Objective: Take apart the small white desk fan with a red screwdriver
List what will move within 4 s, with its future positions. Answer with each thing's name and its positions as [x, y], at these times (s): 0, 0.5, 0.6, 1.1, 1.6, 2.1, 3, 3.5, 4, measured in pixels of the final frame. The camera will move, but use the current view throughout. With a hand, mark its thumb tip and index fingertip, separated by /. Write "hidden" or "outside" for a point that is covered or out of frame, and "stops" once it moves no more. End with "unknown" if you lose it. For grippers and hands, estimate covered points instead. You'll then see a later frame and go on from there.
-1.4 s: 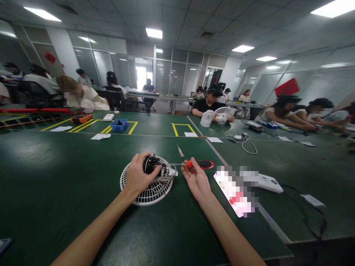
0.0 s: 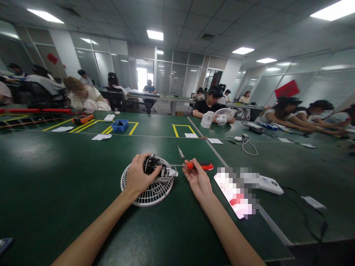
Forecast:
right hand: [191, 158]/[192, 161] [189, 161]/[194, 160] [189, 163]/[194, 160] [190, 159]/[191, 162] [188, 162]/[192, 162] [190, 159]/[193, 161] [189, 161]/[194, 162] [190, 166]/[197, 161] [189, 160]/[194, 163]

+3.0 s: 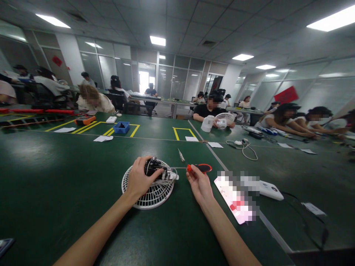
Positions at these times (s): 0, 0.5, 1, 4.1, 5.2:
small white desk fan (grille with motor): [151, 183] [152, 183] [152, 183] [42, 188] [42, 188]
red and black screwdriver: [196, 168] [196, 169] [195, 169] [156, 226] [156, 226]

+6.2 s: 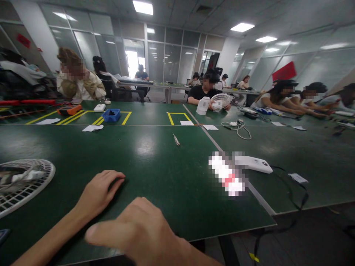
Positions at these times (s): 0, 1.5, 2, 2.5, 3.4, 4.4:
small white desk fan (grille with motor): [23, 183] hidden hidden [116, 157] [145, 157] [150, 156]
red and black screwdriver: hidden [181, 154] [175, 160] stops
right hand: outside/[104, 239] [182, 159]/[182, 148] unknown

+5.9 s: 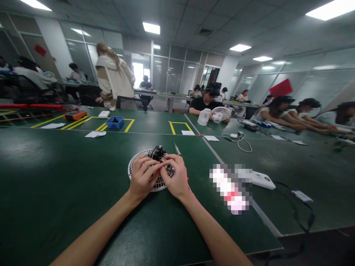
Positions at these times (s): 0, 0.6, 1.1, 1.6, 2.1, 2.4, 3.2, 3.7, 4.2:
red and black screwdriver: [187, 180] [184, 176] [186, 172] [187, 159] [191, 158] stops
left hand: [158, 167]/[163, 164] [156, 165]/[157, 165] [157, 166]/[154, 168] [157, 166]/[154, 169] [154, 165]/[155, 164] [155, 164]/[154, 159] stops
right hand: [163, 167]/[161, 167] [184, 165]/[181, 157] [183, 169]/[185, 157] [183, 154]/[189, 152] [188, 152]/[194, 155] [188, 152]/[195, 155] stops

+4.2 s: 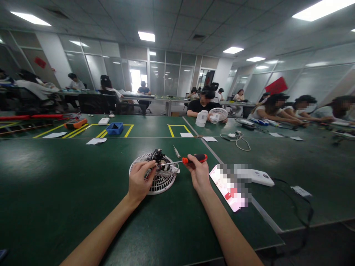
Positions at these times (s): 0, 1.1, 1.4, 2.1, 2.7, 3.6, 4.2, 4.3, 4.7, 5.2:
small white desk fan (grille with motor): [156, 171] [157, 171] [157, 171] [157, 171] [152, 176] stops
left hand: [155, 168]/[156, 162] [155, 169]/[158, 160] [159, 169]/[156, 155] [157, 166]/[153, 153] [153, 165]/[147, 157] stops
right hand: [187, 154]/[196, 156] [190, 155]/[195, 155] [198, 155]/[203, 156] [196, 159]/[200, 160] [196, 159]/[200, 159] [194, 159]/[198, 160] [194, 160]/[198, 160] [194, 159]/[198, 160] [194, 159]/[198, 160] [191, 157]/[197, 160]

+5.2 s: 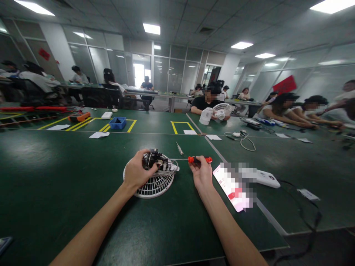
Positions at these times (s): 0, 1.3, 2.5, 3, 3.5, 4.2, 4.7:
right hand: [196, 155]/[201, 158] [197, 158]/[196, 161] [190, 154]/[192, 164] [189, 161]/[191, 159] [193, 157]/[192, 158] [190, 154]/[190, 161] [189, 155]/[189, 161]

